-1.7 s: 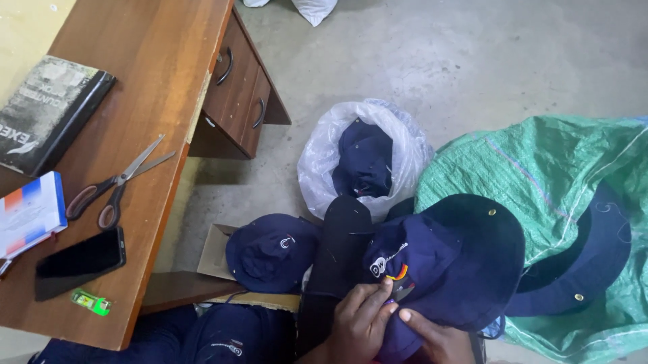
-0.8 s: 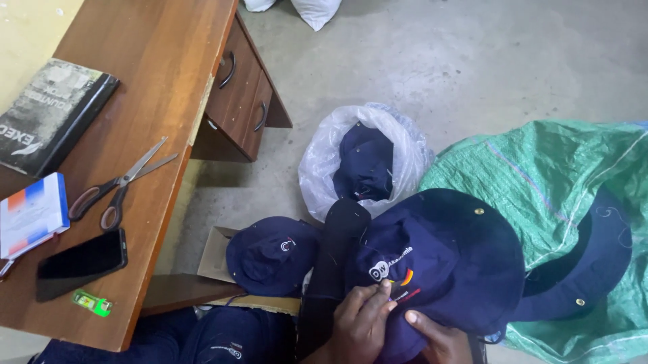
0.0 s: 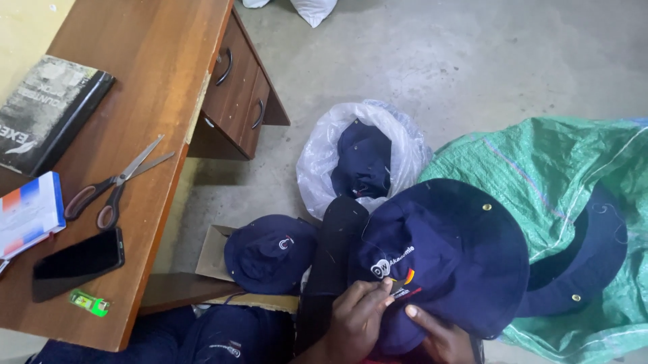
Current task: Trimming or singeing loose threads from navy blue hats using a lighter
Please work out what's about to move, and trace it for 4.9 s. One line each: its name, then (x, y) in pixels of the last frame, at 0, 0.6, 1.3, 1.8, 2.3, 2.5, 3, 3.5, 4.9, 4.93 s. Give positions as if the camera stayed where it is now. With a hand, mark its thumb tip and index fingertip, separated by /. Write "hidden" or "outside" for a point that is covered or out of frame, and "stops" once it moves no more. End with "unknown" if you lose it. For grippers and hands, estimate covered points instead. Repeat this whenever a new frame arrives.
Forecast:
left hand: (388, 296)/(389, 284) (391, 294)/(395, 273) (391, 288)/(397, 270) (392, 300)/(390, 278) (393, 302)/(390, 279) (393, 303)/(390, 280) (396, 301)/(392, 276) (396, 299)/(395, 279) (396, 354)/(398, 339) (391, 359)/outside
right hand: (413, 314)/(411, 288) (426, 304)/(424, 274) (427, 302)/(433, 271) (434, 297)/(431, 275) (432, 299)/(432, 280) (432, 299)/(431, 276) (433, 301)/(434, 282) (438, 303)/(442, 277) (455, 285)/(434, 278) (456, 285)/(432, 276)

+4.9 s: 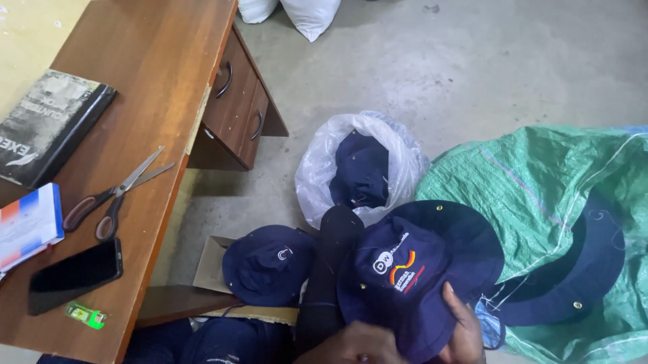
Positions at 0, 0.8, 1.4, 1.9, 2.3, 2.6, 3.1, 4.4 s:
navy hat with embroidered logo: (419, 271) (417, 281) (426, 287) (425, 285) (424, 285) (426, 284) (423, 285) (419, 286)
small purple thread snips: hidden (380, 288) (365, 289) (366, 289) (371, 295) (364, 289) stops
left hand: outside (390, 305)/(386, 268) (370, 301)/(377, 283) (366, 303)/(376, 283) (369, 306)/(378, 287) (365, 303)/(373, 283) (364, 306)/(374, 289) (368, 304)/(378, 292)
right hand: (448, 291)/(425, 283) (419, 310)/(403, 305) (430, 305)/(418, 303) (432, 302)/(425, 306) (429, 305)/(415, 303) (430, 304)/(421, 306) (429, 304)/(421, 307) (426, 305)/(415, 303)

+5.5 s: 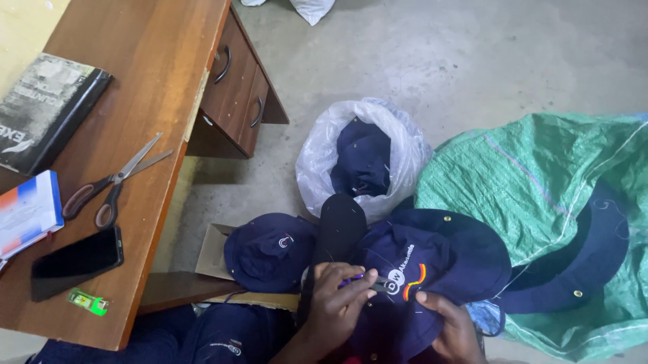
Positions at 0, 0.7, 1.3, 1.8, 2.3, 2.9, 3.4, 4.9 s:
navy hat with embroidered logo: (427, 277) (426, 275) (423, 273) (419, 271) (431, 275) (429, 277) (433, 276) (441, 269)
small purple thread snips: (364, 282) (365, 290) (367, 293) (375, 296) stops
right hand: (427, 302)/(415, 299) (424, 301)/(414, 298) (423, 304)/(414, 297) (420, 302)/(412, 301) (420, 305)/(412, 300) (420, 301)/(410, 292) (414, 320)/(412, 301) (429, 310)/(420, 302)

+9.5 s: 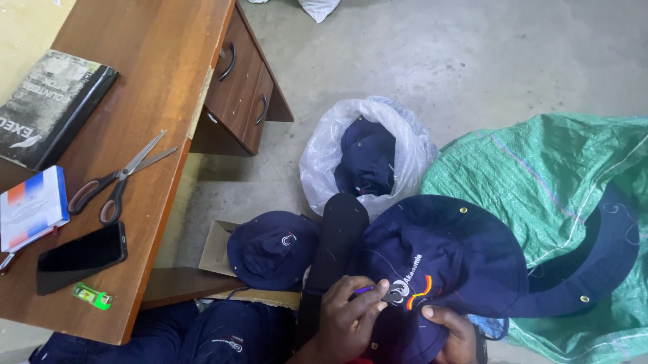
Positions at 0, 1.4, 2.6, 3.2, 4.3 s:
left hand: (383, 304)/(387, 285) (384, 300)/(387, 282) (382, 301)/(385, 282) (380, 278)/(377, 277) (384, 295)/(395, 281)
right hand: (433, 315)/(419, 305) (432, 314)/(417, 298) (432, 318)/(419, 301) (429, 319)/(422, 292) (433, 306)/(423, 300)

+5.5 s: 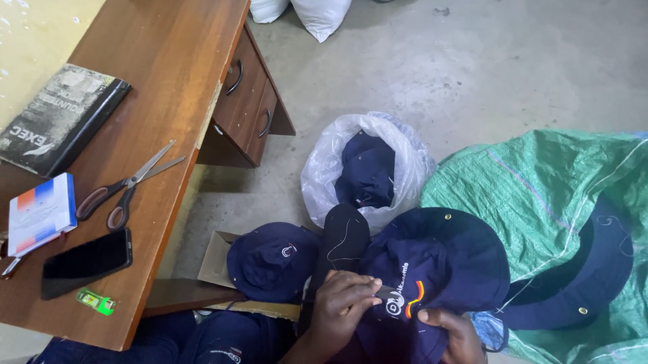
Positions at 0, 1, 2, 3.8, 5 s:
navy hat with embroidered logo: (431, 277) (435, 276) (438, 277) (433, 277) (413, 270)
left hand: (379, 302)/(380, 287) (380, 302)/(383, 291) (381, 301)/(381, 288) (384, 304)/(385, 273) (401, 302)/(410, 272)
right hand: (427, 319)/(418, 296) (425, 325)/(418, 306) (427, 322)/(419, 309) (433, 343)/(419, 336) (432, 299)/(421, 288)

